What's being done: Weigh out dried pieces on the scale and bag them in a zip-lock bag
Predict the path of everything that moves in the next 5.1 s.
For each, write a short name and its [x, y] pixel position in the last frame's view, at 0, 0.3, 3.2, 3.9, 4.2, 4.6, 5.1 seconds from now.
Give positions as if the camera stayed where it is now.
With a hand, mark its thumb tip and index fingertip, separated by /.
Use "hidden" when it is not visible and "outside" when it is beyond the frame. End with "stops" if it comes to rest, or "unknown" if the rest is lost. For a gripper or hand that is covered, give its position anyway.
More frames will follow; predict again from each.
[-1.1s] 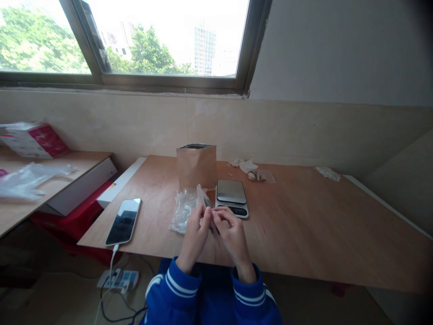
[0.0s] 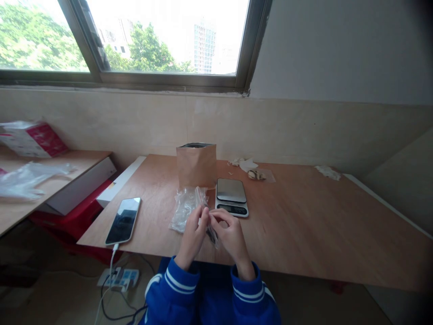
clear zip-lock bag: [210, 219] [210, 217] hidden [189, 200] stops
handful of dried slices: hidden hidden [195, 197] [194, 139] [195, 145] hidden hidden
right hand: [210, 215]/[205, 220] [212, 212]/[210, 218] [191, 198]/[189, 188] [191, 140]/[188, 131] [192, 145]/[190, 139] [194, 149]/[190, 148] [193, 192]/[190, 197]

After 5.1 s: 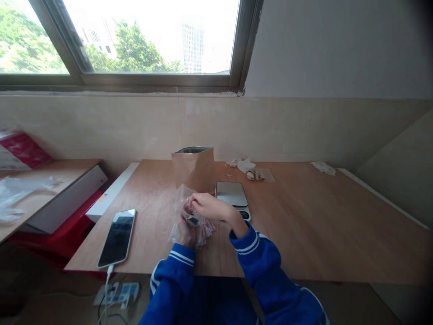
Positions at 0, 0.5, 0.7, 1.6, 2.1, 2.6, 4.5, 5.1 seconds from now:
clear zip-lock bag: [188, 207] [191, 210] [191, 209] [196, 206] [194, 206] [191, 205] [210, 194] [188, 219]
dark dried pieces: [192, 219] hidden hidden [201, 210] [203, 194] [198, 146] hidden hidden
right hand: [192, 201]/[190, 207] [193, 211]/[192, 217] [191, 214]/[193, 219] [195, 221]/[199, 219] [195, 202]/[196, 200] [194, 144]/[195, 144] [216, 205]/[216, 201] [252, 186]/[255, 180]

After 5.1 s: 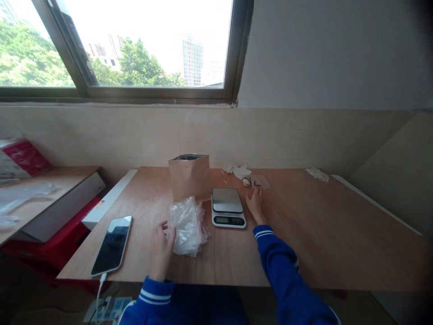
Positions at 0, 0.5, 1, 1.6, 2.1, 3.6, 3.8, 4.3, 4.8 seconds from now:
clear zip-lock bag: [256, 181] [256, 182] [259, 185] [241, 240] [224, 247] [215, 245] [218, 239] [223, 237] [199, 208]
handful of dried slices: hidden hidden hidden [243, 236] [225, 247] hidden [217, 239] [220, 236] [197, 204]
left hand: [174, 225]/[168, 221] [197, 231]/[196, 216] [194, 228]/[193, 215] [226, 240]/[226, 237] [217, 235]/[217, 248] [217, 235]/[211, 247] [208, 233]/[201, 248] [203, 227]/[213, 225] [190, 207]/[195, 203]
right hand: [248, 192]/[250, 186] [246, 185]/[247, 179] [254, 185]/[252, 184] [257, 212]/[251, 213] [235, 216]/[240, 214] [214, 234]/[217, 245] [232, 225]/[239, 238] [243, 220]/[238, 234] [219, 207]/[215, 203]

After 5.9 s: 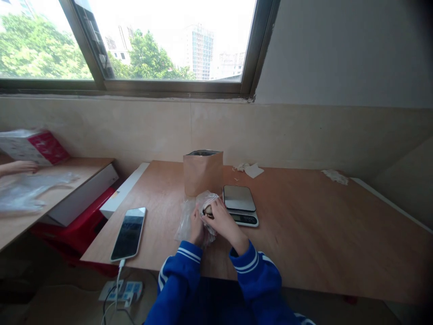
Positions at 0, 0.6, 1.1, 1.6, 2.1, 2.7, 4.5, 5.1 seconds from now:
clear zip-lock bag: [207, 208] [210, 209] [208, 203] [202, 203] [204, 204] [204, 204] [203, 203] [202, 198]
handful of dried slices: [208, 210] [212, 209] [212, 194] [209, 199] [214, 200] [208, 144] hidden hidden
pale dried slice: hidden hidden hidden hidden hidden [199, 205] [198, 204] [207, 192]
right hand: [204, 217]/[204, 208] [207, 214]/[207, 209] [207, 198]/[209, 195] [204, 205]/[207, 199] [209, 203]/[213, 199] [206, 147]/[208, 142] [212, 176]/[204, 180] [209, 193]/[204, 192]

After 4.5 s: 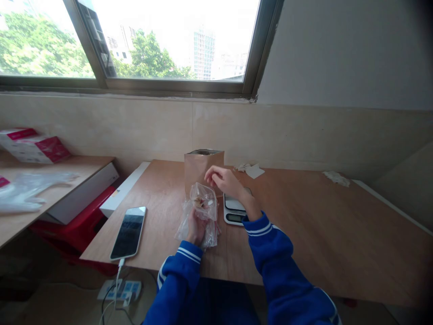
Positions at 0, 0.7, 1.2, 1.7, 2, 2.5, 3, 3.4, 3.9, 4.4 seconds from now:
clear zip-lock bag: [204, 202] [202, 198] [204, 206] [204, 207] [213, 211] [221, 212] [221, 231] [206, 215] [203, 222] [203, 222]
pale dried slice: [198, 203] [208, 192] [212, 143] hidden hidden hidden hidden hidden hidden hidden
left hand: [198, 205]/[203, 202] [204, 204]/[203, 203] [200, 205]/[201, 207] [201, 205]/[203, 208] [207, 204]/[206, 203] [207, 203]/[208, 201] [220, 215]/[217, 217] [199, 197]/[199, 204] [193, 203]/[184, 198] [210, 222]/[210, 208]
right hand: [213, 175]/[205, 179] [210, 193]/[205, 192] [216, 146]/[211, 141] [212, 158]/[206, 158] [220, 190]/[217, 189] [238, 209]/[236, 205] [236, 211]/[241, 203] [212, 224]/[213, 225] [232, 218]/[228, 218] [259, 218]/[254, 217]

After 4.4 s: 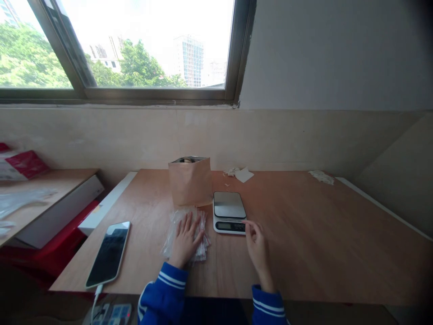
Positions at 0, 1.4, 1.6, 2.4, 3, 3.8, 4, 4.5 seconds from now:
left hand: [199, 232]/[199, 217] [196, 233]/[194, 219] [198, 229]/[196, 216] [198, 162]/[198, 160] [193, 159]/[191, 164] unknown
right hand: [248, 225]/[243, 224] [270, 217]/[269, 216] [271, 217]/[274, 220] [276, 222]/[281, 230] stops

